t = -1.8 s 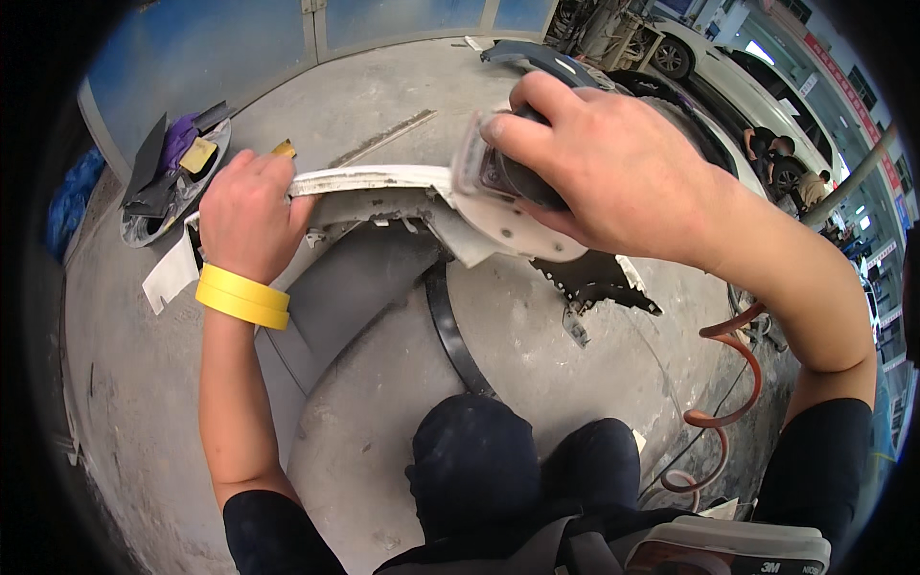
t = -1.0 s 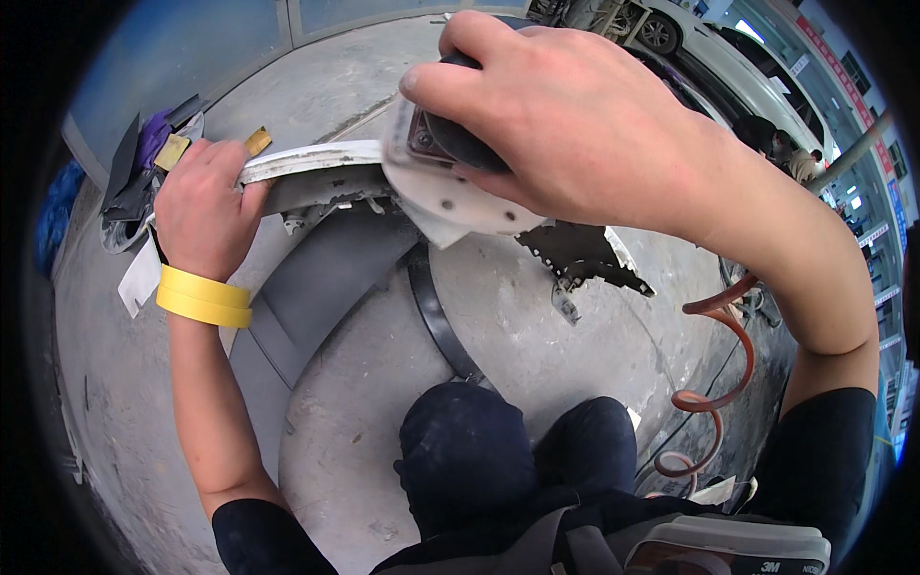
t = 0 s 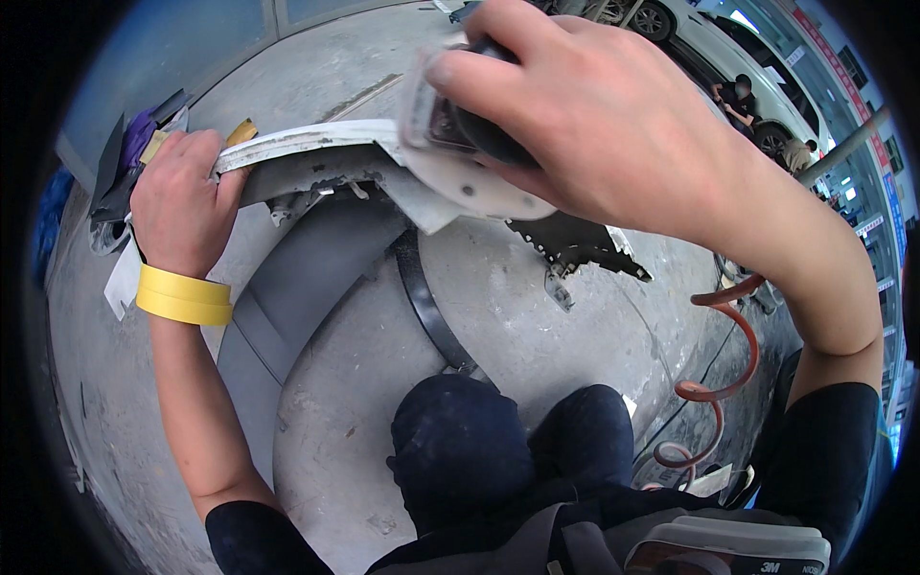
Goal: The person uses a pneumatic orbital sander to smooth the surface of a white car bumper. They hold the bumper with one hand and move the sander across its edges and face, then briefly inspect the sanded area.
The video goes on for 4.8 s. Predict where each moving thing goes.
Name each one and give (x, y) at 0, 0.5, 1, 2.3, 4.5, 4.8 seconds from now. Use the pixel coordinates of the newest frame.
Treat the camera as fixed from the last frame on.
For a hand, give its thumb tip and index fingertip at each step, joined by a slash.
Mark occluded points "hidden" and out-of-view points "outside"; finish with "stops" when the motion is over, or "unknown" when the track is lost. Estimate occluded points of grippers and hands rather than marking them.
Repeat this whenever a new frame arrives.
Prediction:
white car bumper: (391, 155) (395, 158) (396, 157) (425, 166) (413, 176) (415, 177)
pneumatic orbital sander: (467, 129) (475, 134) (487, 137) (598, 167) (526, 347) (526, 347)
left hand: (233, 152)/(211, 156) (236, 155)/(212, 160) (241, 157)/(215, 161) (240, 160)/(217, 164) (220, 180)/(210, 166) (223, 183)/(213, 169)
right hand: (518, 134)/(486, 87) (529, 140)/(498, 93) (537, 148)/(511, 98) (614, 185)/(618, 109) (492, 169)/(500, 162) (494, 164)/(485, 152)

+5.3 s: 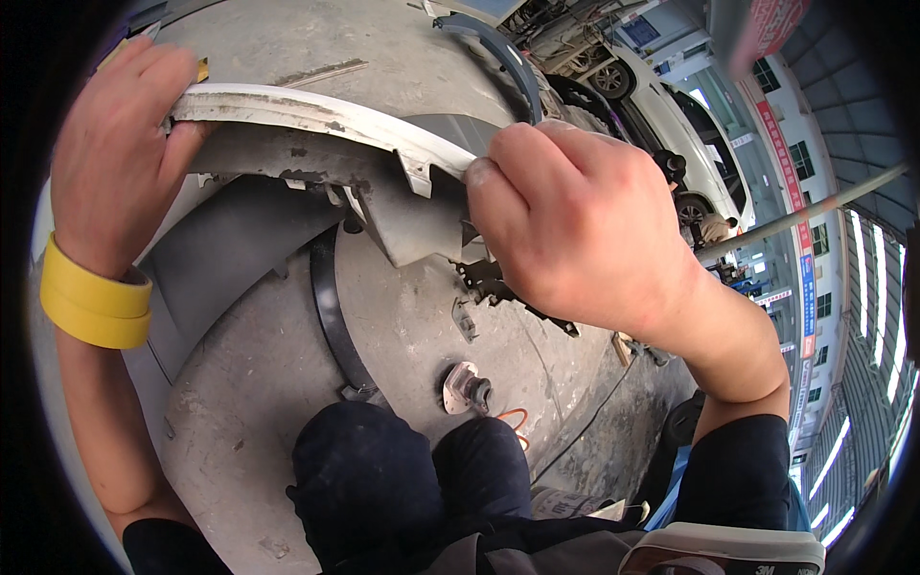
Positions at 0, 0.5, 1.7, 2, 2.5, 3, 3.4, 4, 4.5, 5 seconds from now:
white car bumper: (414, 172) (412, 177) (412, 168) (399, 162) (393, 165) (406, 167) (419, 165) (417, 173) stops
left hand: (181, 104)/(175, 72) (177, 108)/(173, 77) (182, 107)/(172, 85) (191, 98)/(172, 83) (185, 107)/(167, 90) (189, 102)/(168, 88) (194, 95)/(176, 77) (178, 110)/(167, 84) (173, 110)/(172, 77) (163, 109)/(171, 70)
right hand: (509, 207)/(505, 181) (496, 166)/(486, 146) (464, 167)/(457, 146) (454, 157)/(468, 149) (444, 163)/(446, 148) (461, 170)/(464, 151) (475, 163)/(481, 146) (502, 179)/(509, 174) (498, 192)/(505, 184) (527, 180)/(534, 178)

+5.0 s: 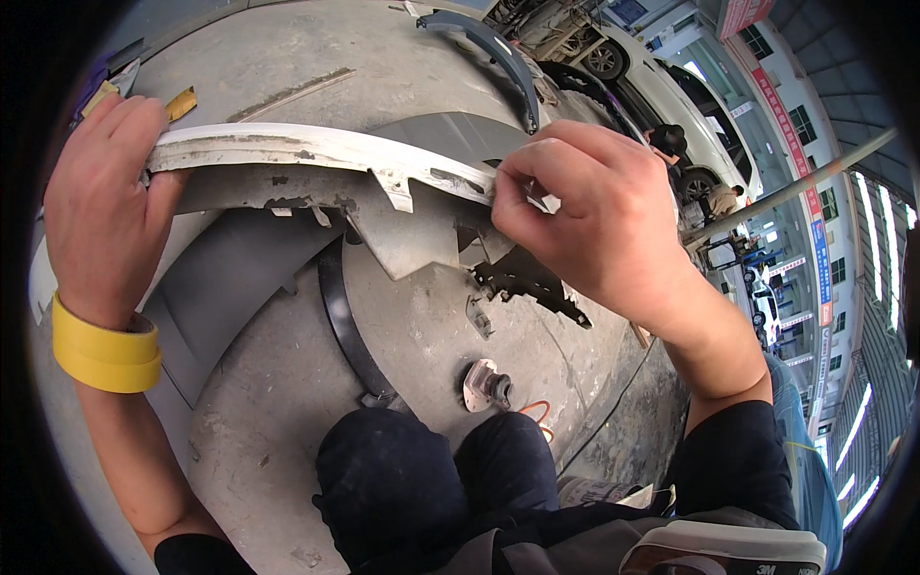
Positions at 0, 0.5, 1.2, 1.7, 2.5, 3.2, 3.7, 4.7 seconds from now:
white car bumper: (400, 187) (387, 200) (328, 260) (320, 261) (331, 257) (265, 226) (347, 227) (373, 231)
left hand: (146, 153)/(147, 116) (134, 163)/(134, 136) (145, 255)/(127, 244) (149, 260)/(128, 251) (139, 254)/(124, 247) (144, 231)/(126, 219) (146, 226)/(131, 200) (133, 211)/(123, 194)
right hand: (516, 177)/(522, 176) (537, 283)/(525, 264) (413, 364)/(419, 275) (403, 372)/(380, 278) (443, 292)/(450, 256) (411, 317)/(380, 273) (429, 221)/(313, 194) (486, 248)/(486, 231)

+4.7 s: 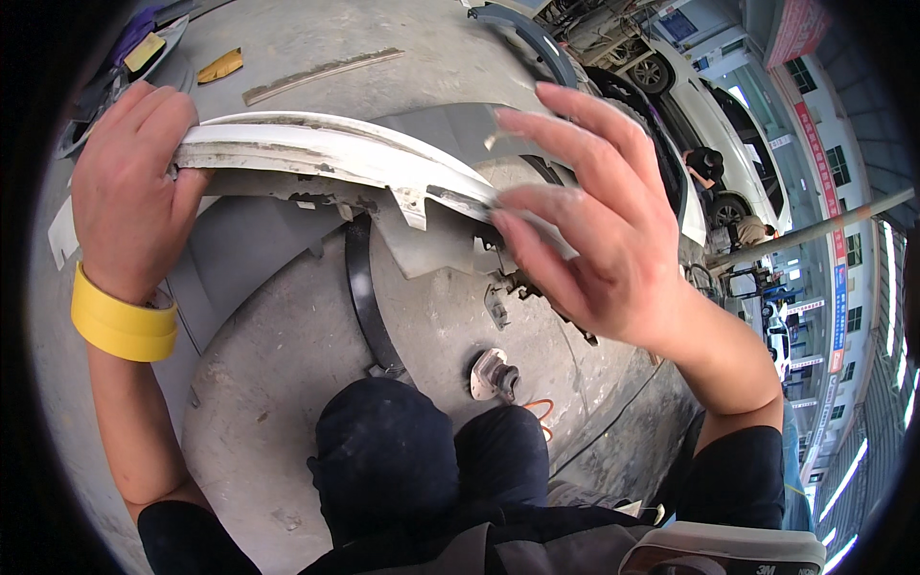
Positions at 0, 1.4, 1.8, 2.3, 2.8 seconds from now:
white car bumper: (410, 194) (400, 200) (404, 173) (414, 168) (402, 179)
pneumatic orbital sander: (494, 377) (485, 374) (484, 376) (515, 379) (575, 195)
left hand: (178, 143)/(172, 123) (178, 131)/(170, 121) (185, 105)/(180, 100) (210, 98)/(191, 88) (215, 130)/(186, 122)
right hand: (517, 221)/(520, 202) (484, 393)/(510, 354) (485, 393)/(511, 358) (517, 398)/(547, 359) (611, 268)/(650, 152)

